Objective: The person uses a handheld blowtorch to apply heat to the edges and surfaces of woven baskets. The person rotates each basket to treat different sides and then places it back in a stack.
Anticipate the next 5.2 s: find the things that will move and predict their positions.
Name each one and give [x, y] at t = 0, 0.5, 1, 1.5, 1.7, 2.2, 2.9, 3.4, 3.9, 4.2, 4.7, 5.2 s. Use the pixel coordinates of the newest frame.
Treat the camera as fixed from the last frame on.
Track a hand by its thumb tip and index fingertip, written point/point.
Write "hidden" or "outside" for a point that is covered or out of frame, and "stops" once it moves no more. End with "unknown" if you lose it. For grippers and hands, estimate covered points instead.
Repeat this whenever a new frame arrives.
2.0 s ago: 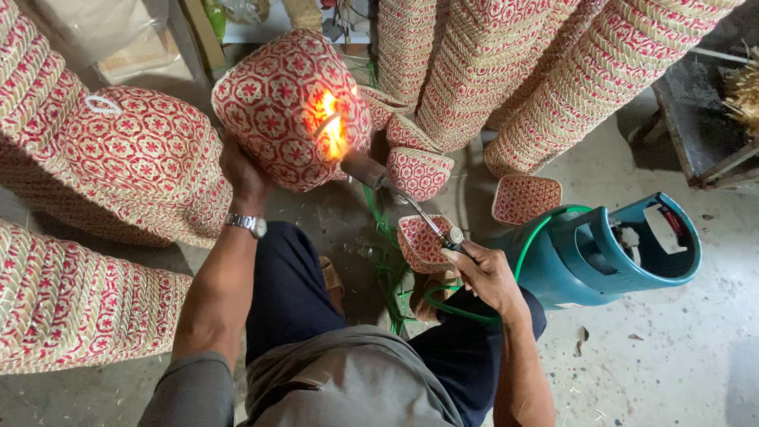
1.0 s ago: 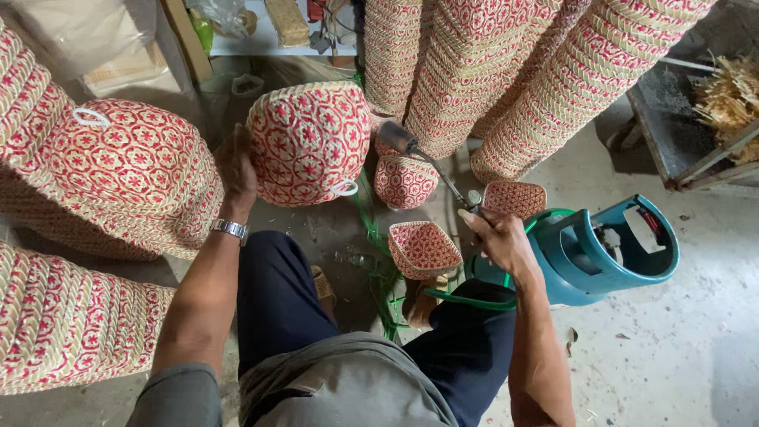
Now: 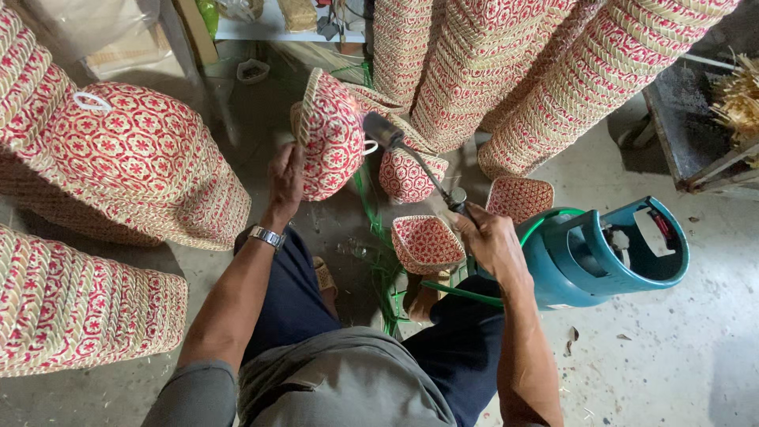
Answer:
gas blowtorch: [426, 168] [406, 187] [395, 214] [418, 188] [421, 197] [446, 179] [439, 160] [440, 176] [443, 181] [428, 203] [420, 148] [454, 173]
red patterned woven basket: [328, 134] [313, 135] [297, 131] [295, 120] [299, 117] [308, 120] [319, 143] [318, 123] [316, 127] [311, 114] [321, 140] [304, 119]
left hand: [300, 146]/[308, 149] [290, 145]/[301, 135] [254, 143]/[262, 127] [246, 142]/[252, 126] [247, 139]/[255, 123] [232, 107]/[249, 100] [295, 114]/[299, 115] [262, 110]/[275, 107] [257, 110]/[269, 108] [249, 114]/[262, 104] [290, 132]/[296, 135] [246, 132]/[256, 118]
right hand: [452, 219]/[457, 211] [433, 231]/[432, 219] [429, 253]/[429, 237] [445, 237]/[451, 241] [450, 237]/[453, 245] [487, 223]/[486, 240] [483, 202]/[486, 219] [477, 219]/[479, 238] [478, 225]/[477, 234] [460, 238]/[462, 253] [468, 196]/[466, 206] [487, 210]/[486, 225]

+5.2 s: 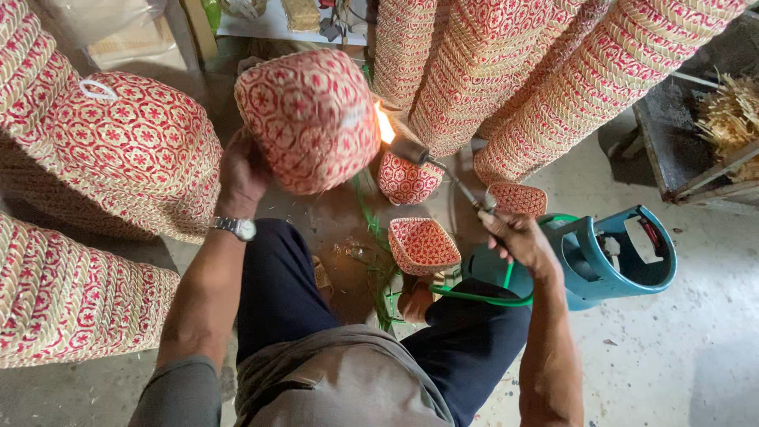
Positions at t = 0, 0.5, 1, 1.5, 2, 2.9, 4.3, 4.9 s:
gas blowtorch: [453, 179] [432, 164] [457, 182] [445, 185] [440, 192] [462, 188] [474, 167] [423, 174]
red patterned woven basket: [307, 120] [229, 126] [53, 109] [58, 136] [69, 145] [102, 133] hidden hidden
red patterned woven basket: [423, 244] [423, 244] [423, 244] [423, 244] [423, 244] [423, 244] [411, 245] [298, 219]
left hand: [249, 130]/[259, 117] [243, 130]/[247, 115] [59, 145]/[67, 124] [47, 171]/[51, 158] [58, 161]/[36, 170] [143, 152]/[62, 125] [403, 261]/[402, 263] [321, 277]/[310, 275]
right hand: [485, 216]/[482, 231] [463, 219]/[463, 236] [475, 244]/[471, 266] [465, 247]/[464, 271] [462, 254]/[459, 277] [473, 248]/[467, 267] [478, 216]/[474, 221] [434, 223]/[430, 229]

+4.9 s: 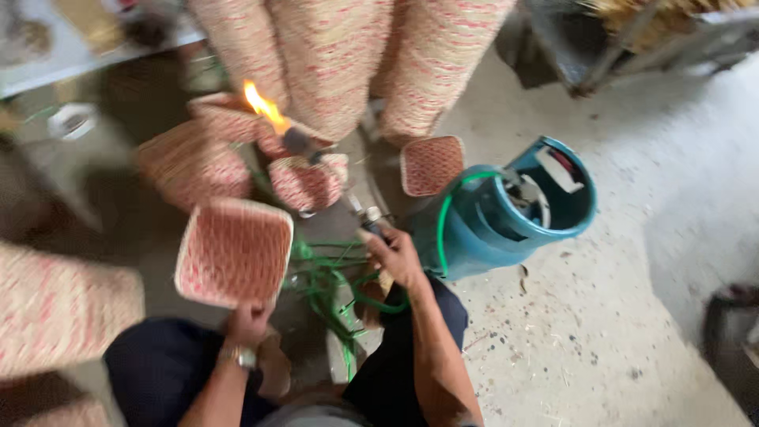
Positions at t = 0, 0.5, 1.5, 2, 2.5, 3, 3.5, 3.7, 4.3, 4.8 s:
gas blowtorch: [342, 187] [311, 267] [345, 217] [349, 213] [308, 199] [342, 209] [337, 240] [305, 268] [299, 254] [288, 243]
red patterned woven basket: [235, 253] [155, 173] [195, 162] [227, 181] [261, 186] [252, 185] [242, 177] [241, 175] [244, 183] [274, 196]
left hand: [275, 305]/[263, 306] [205, 234]/[180, 213] [225, 231]/[204, 212] [226, 238]/[210, 217] [251, 242]/[242, 225] [246, 240]/[227, 219] [234, 239]/[220, 222] [232, 241]/[224, 234] [243, 244]/[233, 227] [265, 254]/[256, 234]
right hand: [363, 238]/[363, 243] [342, 310]/[351, 294] [372, 275]/[383, 264] [375, 270]/[381, 262] [347, 261]/[356, 240] [365, 268]/[375, 257] [359, 285]/[368, 279] [341, 304]/[351, 289] [343, 297]/[347, 281] [332, 300]/[335, 301]

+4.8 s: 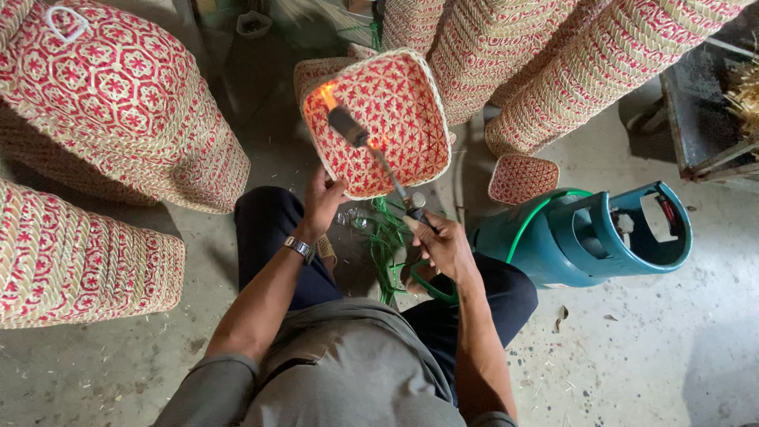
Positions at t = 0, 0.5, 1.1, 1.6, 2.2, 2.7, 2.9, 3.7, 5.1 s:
gas blowtorch: [383, 164] [401, 163] [397, 156] [428, 153] [452, 175] [454, 148] [490, 148] [492, 140] [408, 168]
red patterned woven basket: [376, 123] [380, 137] [377, 144] [356, 133] [359, 140] [372, 136] [377, 134] [410, 209] [370, 165]
left hand: [344, 180]/[340, 160] [349, 188]/[341, 168] [345, 187]/[337, 163] [302, 150]/[307, 136] [303, 150]/[304, 145] [330, 173]/[325, 154] [355, 192]/[343, 168] [341, 195]/[341, 190] [334, 187]/[331, 171]
right hand: [410, 224]/[408, 229] [414, 216]/[420, 209] [416, 213]/[423, 203] [446, 212]/[451, 227] [461, 218]/[465, 232] [454, 209]/[452, 210] [453, 207]/[452, 221] [466, 204]/[475, 214] [421, 223]/[432, 225]

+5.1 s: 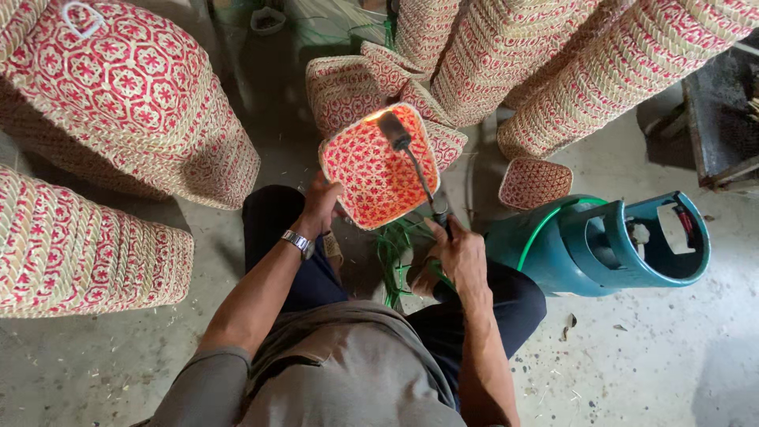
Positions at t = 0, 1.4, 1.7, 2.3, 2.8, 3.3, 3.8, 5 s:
gas blowtorch: [417, 170] [425, 163] [409, 163] [423, 177] [449, 152] [442, 174] [412, 180] [396, 183]
red patterned woven basket: [379, 165] [371, 150] [385, 148] [369, 135] [354, 123] [346, 106] [370, 116] [389, 121]
left hand: [342, 186]/[340, 170] [337, 184]/[335, 160] [348, 184]/[349, 170] [339, 173]/[337, 157] [321, 160]/[317, 140] [321, 159]/[323, 142] [342, 169]/[341, 152] [346, 162]/[341, 145]
right hand: [429, 226]/[440, 228] [438, 211]/[448, 213] [420, 213]/[432, 213] [439, 217]/[450, 220] [466, 214]/[477, 215] [463, 220]/[473, 219] [424, 217]/[435, 214] [423, 228]/[433, 227]

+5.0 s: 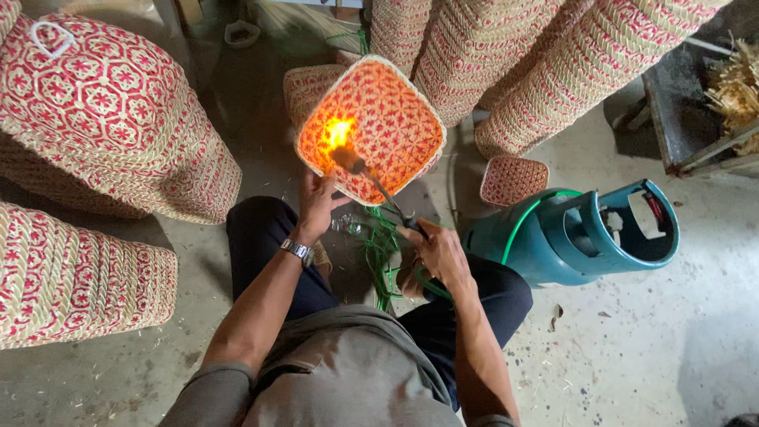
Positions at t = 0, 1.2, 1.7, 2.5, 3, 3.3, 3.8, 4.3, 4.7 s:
gas blowtorch: [381, 190] [459, 171] [470, 170] [450, 178] [444, 179] [446, 179] [438, 184] [407, 194] [428, 191]
red patterned woven basket: [371, 130] [392, 214] [356, 156] [327, 130] [310, 128] [298, 119] [293, 99] [303, 92] [301, 94]
left hand: [331, 172]/[325, 155] [381, 240]/[372, 208] [332, 159]/[332, 160] [268, 114]/[268, 123] [237, 102]/[242, 132] [231, 112]/[244, 115] [228, 113]/[253, 96] [258, 121]/[261, 96] [233, 107]/[249, 94]
right hand: [410, 232]/[419, 231] [442, 225]/[451, 240] [475, 226]/[474, 244] [470, 231]/[473, 255] [474, 234]/[474, 256] [476, 234]/[474, 256] [468, 239]/[469, 260] [444, 244]/[448, 263] [460, 241]/[457, 259]

